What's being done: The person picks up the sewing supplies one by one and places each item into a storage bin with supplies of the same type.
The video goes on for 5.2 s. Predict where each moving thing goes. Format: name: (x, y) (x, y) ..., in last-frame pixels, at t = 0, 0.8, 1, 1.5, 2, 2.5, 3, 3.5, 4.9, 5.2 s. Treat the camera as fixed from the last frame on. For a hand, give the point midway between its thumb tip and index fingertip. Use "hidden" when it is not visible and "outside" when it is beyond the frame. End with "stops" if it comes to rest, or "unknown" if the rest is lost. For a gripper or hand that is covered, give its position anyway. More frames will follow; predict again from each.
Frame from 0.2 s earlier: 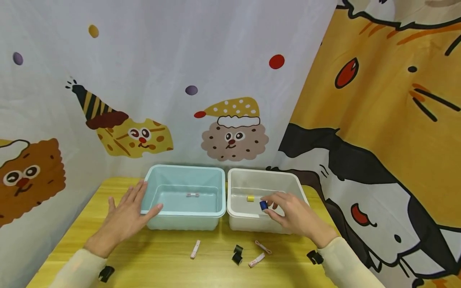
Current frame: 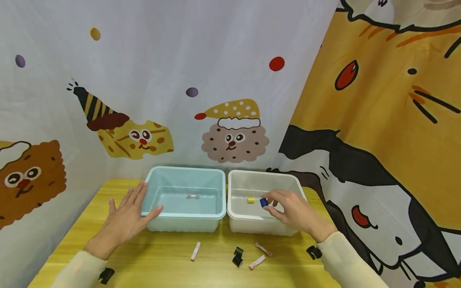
blue thread spool: (264, 202) (263, 188) (263, 187) (262, 184) (261, 184) (259, 186) (261, 189) (262, 192) (259, 199) (259, 199)
right hand: (265, 206) (265, 191) (264, 189) (263, 187) (262, 186) (260, 189) (262, 191) (263, 193) (262, 195) (262, 191)

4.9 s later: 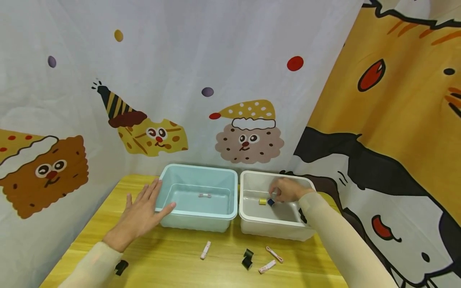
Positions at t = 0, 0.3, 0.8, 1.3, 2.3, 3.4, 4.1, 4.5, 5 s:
right hand: (275, 198) (275, 194) (276, 186) (274, 183) (271, 209) (275, 246) (276, 251) stops

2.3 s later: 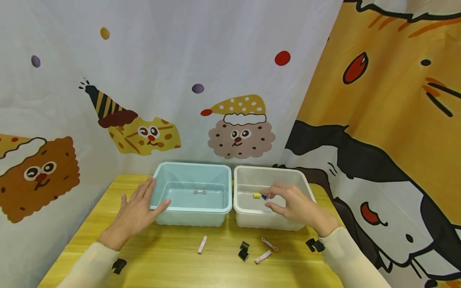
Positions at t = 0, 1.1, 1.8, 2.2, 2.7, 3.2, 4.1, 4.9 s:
right hand: (264, 201) (269, 237) (271, 242) (271, 243) (271, 244) (269, 247) stops

